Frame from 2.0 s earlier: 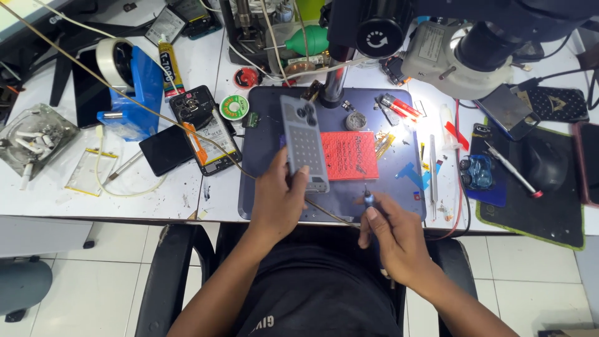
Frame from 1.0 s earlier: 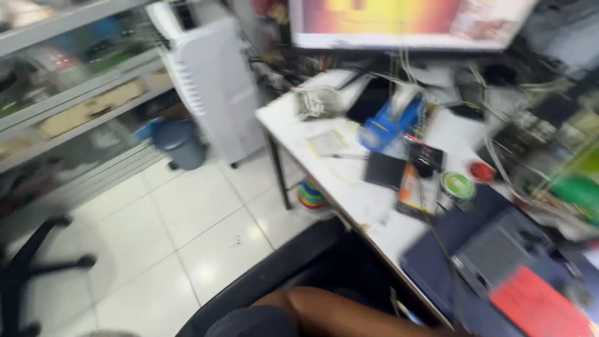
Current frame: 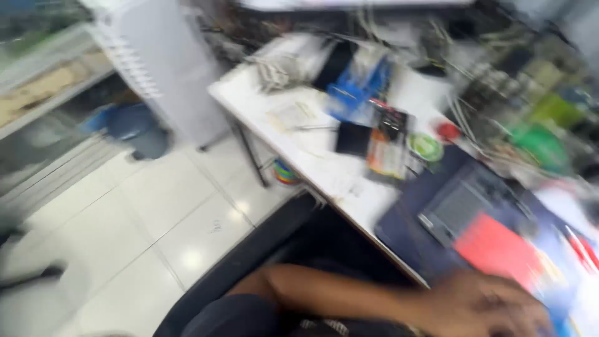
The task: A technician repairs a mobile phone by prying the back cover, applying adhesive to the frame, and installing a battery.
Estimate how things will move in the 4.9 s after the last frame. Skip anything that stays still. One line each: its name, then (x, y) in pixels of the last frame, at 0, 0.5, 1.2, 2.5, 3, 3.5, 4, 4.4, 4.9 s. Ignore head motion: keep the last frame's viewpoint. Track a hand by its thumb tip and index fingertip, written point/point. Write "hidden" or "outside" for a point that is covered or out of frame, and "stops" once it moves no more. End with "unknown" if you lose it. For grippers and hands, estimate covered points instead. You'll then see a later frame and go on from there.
grey smartphone with exposed back: (463, 201) (445, 199) (472, 196) (454, 201) stops
blue corded rotary pen tool: hidden outside outside (482, 325) (489, 327) (484, 321) (471, 324) stops
left hand: (506, 285)/(519, 287) (445, 223)/(423, 172) (450, 211)/(442, 203) (468, 247)/(461, 247) (465, 242)/(458, 245) (463, 243)/(460, 244) (463, 245)/(453, 247) stops

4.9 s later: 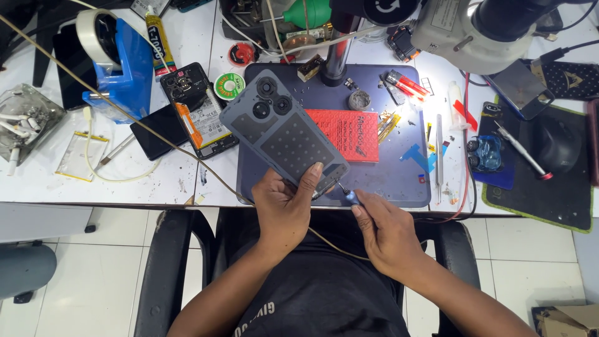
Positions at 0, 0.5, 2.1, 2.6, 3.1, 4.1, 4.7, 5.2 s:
grey smartphone with exposed back: (285, 137) (285, 136) (222, 125) (286, 130) (355, 144) (327, 140) (337, 135) (347, 122)
blue corded rotary pen tool: (369, 220) (371, 219) (336, 198) (379, 208) (425, 219) (392, 218) (407, 217) (461, 209)
left hand: (316, 167)/(314, 172) (318, 166)/(312, 174) (293, 182)/(299, 164) (302, 163)/(302, 140) (351, 167)/(353, 160) (352, 165)/(352, 167) (366, 158)/(361, 151) (371, 156)/(371, 156)
right hand: (359, 208)/(353, 191) (359, 208)/(353, 191) (350, 212)/(339, 202) unknown

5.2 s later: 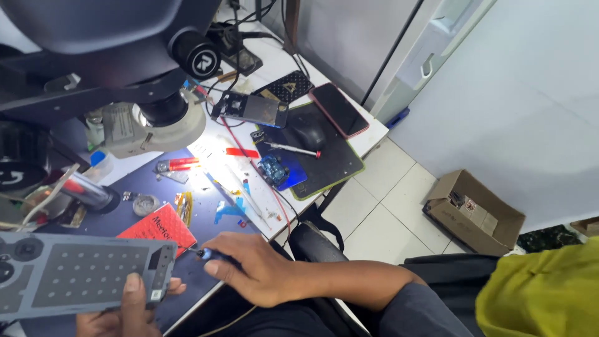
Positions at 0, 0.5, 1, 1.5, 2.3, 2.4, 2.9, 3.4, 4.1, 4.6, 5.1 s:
grey smartphone with exposed back: (82, 273) (52, 297) (70, 283) (73, 283) (77, 288) (74, 287) (70, 290) (70, 291) (105, 277) (157, 279) (153, 271)
blue corded rotary pen tool: (229, 262) (207, 299) (213, 299) (215, 302) (219, 297) (219, 297) (218, 299) (217, 303) (226, 272) (206, 295) (200, 290)
left hand: (137, 278)/(147, 272) (136, 285)/(137, 285) (129, 296)/(137, 303) (130, 297)/(138, 291) (128, 296)/(135, 287) (126, 298)/(133, 284) (122, 298)/(131, 283) (122, 299)/(131, 285) (147, 312)/(157, 306) (139, 301)/(139, 285) (144, 306)/(138, 300)
right hand: (207, 271)/(197, 257) (200, 290)/(188, 276) (197, 300)/(183, 285) (199, 302)/(186, 287) (198, 300)/(188, 286) (197, 299)/(187, 287) (198, 301)/(186, 287) (194, 305)/(183, 289) (196, 265)/(198, 253) (187, 290)/(178, 273) (180, 285)/(174, 264)

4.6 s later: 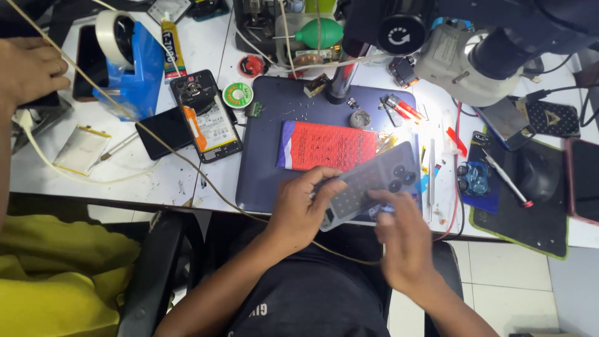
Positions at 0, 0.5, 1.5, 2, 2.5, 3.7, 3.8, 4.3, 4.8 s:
grey smartphone with exposed back: (365, 185) (361, 176) (312, 199) stops
blue corded rotary pen tool: (387, 229) (393, 223) (374, 230) (370, 229) (373, 230) (377, 227) (372, 231) (377, 230) (377, 232)
left hand: (348, 189)/(344, 176) (337, 192)/(335, 185) (326, 178)/(336, 169) (327, 178)/(329, 181) (328, 178)/(339, 175) (331, 176)/(336, 178) stops
right hand: (381, 213)/(374, 193) (383, 206)/(388, 187) (359, 218)/(354, 204) (356, 218)/(352, 201) (356, 219)/(352, 203) (356, 214)/(352, 199) (355, 215)/(351, 200) (362, 212)/(356, 197) (362, 210)/(357, 197)

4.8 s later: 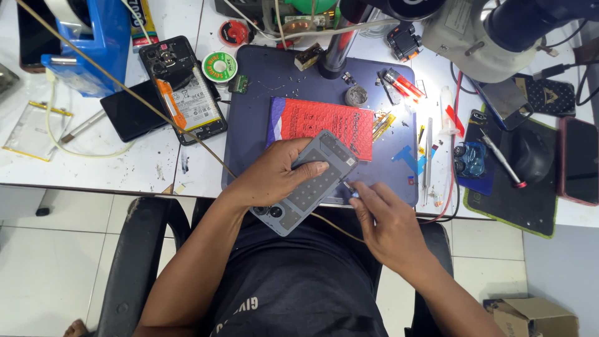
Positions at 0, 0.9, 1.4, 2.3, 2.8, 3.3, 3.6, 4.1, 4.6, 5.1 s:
grey smartphone with exposed back: (303, 183) (310, 132) (297, 133) (297, 133) (297, 133) (315, 133) (332, 170) (276, 133) (277, 133) (274, 142)
blue corded rotary pen tool: (373, 217) (376, 215) (368, 211) (249, 229) (333, 220) (408, 211) (415, 197) (376, 201) (363, 208) (361, 211)
left hand: (329, 158)/(334, 164) (354, 125)/(357, 98) (377, 197)/(384, 198) (331, 232)/(299, 241) (370, 209)/(374, 206) (304, 160)/(293, 126) (315, 170)/(300, 120) (308, 140)/(305, 137) (307, 146)/(305, 141) (307, 152)/(311, 148)
right hand: (357, 195)/(352, 181) (389, 195)/(365, 186) (362, 221)/(389, 215) (549, 199)/(533, 189) (336, 244)/(340, 211) (392, 187)/(394, 201) (381, 186)/(382, 193) (363, 194)/(359, 205) (346, 200)/(350, 198) (345, 201)/(349, 206)

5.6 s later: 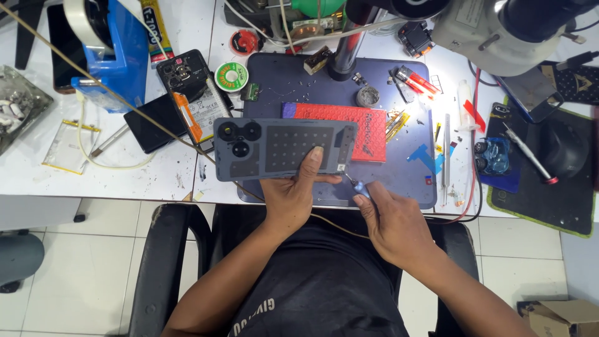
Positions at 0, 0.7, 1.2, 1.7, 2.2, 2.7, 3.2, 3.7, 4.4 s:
grey smartphone with exposed back: (285, 149) (281, 154) (288, 154) (286, 157) (286, 154) (293, 155) (295, 155) (304, 153) (300, 155)
blue corded rotary pen tool: (376, 210) (373, 211) (371, 211) (371, 211) (381, 205) (376, 208) (373, 209) (363, 214) (365, 212)
left hand: (317, 152)/(313, 141) (312, 156)/(311, 138) (304, 157)/(316, 140) (304, 158)/(321, 143) (308, 156)/(310, 137) (322, 162)/(323, 151) (324, 164)/(324, 150) (327, 162)/(330, 148) (328, 161)/(332, 149)
right hand: (359, 196)/(365, 203) (360, 195)/(365, 206) (358, 195)/(362, 206) (358, 194)/(363, 206) (370, 188)/(369, 182) (366, 190)/(360, 181) (363, 191)/(356, 183) (354, 195)/(348, 186) (356, 194)/(349, 186)

